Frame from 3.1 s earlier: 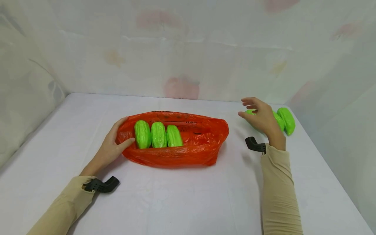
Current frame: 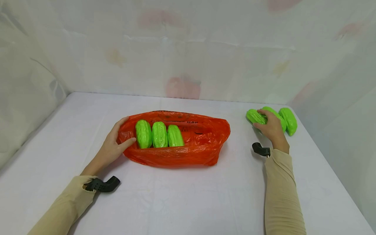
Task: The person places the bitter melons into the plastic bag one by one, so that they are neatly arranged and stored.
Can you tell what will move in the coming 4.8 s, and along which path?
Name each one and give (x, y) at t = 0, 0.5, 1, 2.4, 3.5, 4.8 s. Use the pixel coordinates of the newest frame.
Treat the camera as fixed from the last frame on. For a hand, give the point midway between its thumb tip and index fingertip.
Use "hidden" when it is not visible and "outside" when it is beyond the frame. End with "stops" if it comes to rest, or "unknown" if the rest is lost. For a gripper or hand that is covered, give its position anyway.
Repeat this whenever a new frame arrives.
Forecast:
green bitter melon: (257, 119) (257, 119) (256, 119) (248, 116) (239, 110) (232, 106)
right hand: (253, 117) (252, 118) (251, 117) (242, 113) (233, 106) (225, 102)

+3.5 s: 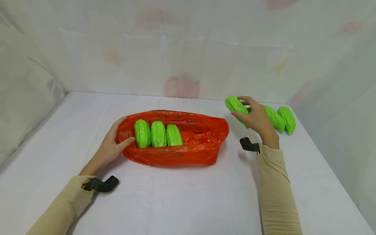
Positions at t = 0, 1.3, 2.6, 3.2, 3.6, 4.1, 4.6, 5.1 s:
green bitter melon: (237, 109) (231, 105) (211, 108) (200, 113) (195, 118) (191, 124) (189, 127) (189, 131)
right hand: (231, 105) (223, 101) (204, 106) (193, 111) (188, 115) (183, 119) (182, 124) (184, 128)

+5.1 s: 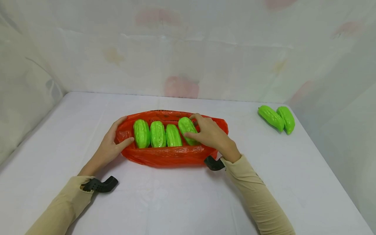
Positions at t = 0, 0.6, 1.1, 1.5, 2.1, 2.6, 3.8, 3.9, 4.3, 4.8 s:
right hand: (183, 128) (184, 129) (184, 129) (186, 126) (192, 119) (202, 111) (224, 106) (227, 106) (238, 107) (249, 111)

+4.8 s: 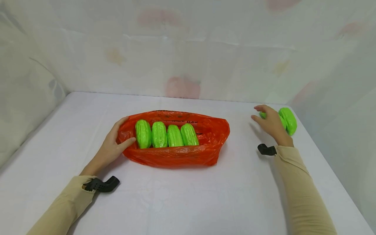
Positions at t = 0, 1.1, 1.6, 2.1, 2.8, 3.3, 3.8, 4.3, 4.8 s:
green bitter melon: (274, 118) (274, 118) (271, 117) (268, 119) (267, 120) (265, 119) (260, 118) (255, 116) (251, 114)
right hand: (250, 112) (263, 113) (266, 115) (264, 117) (263, 117) (260, 114) (253, 113) (249, 112) (244, 110)

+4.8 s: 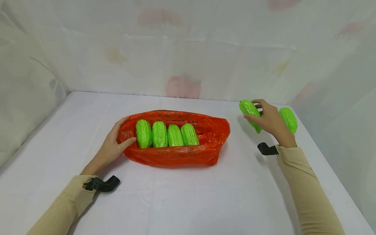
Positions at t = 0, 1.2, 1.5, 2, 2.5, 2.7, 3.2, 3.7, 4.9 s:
green bitter melon: (251, 114) (241, 109) (238, 107) (230, 105) (222, 105) (218, 108) (209, 118) (207, 124) (204, 131)
right hand: (245, 109) (234, 104) (232, 102) (224, 100) (217, 101) (212, 104) (203, 114) (200, 119) (199, 127)

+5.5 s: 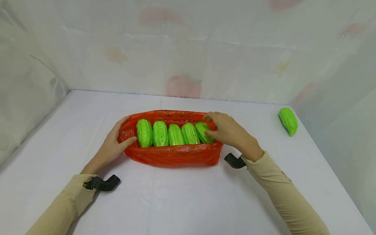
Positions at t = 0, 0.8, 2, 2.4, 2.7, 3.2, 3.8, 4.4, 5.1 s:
right hand: (200, 127) (205, 125) (233, 119) (241, 116) (248, 114) (257, 113) (266, 114) (275, 115) (283, 116)

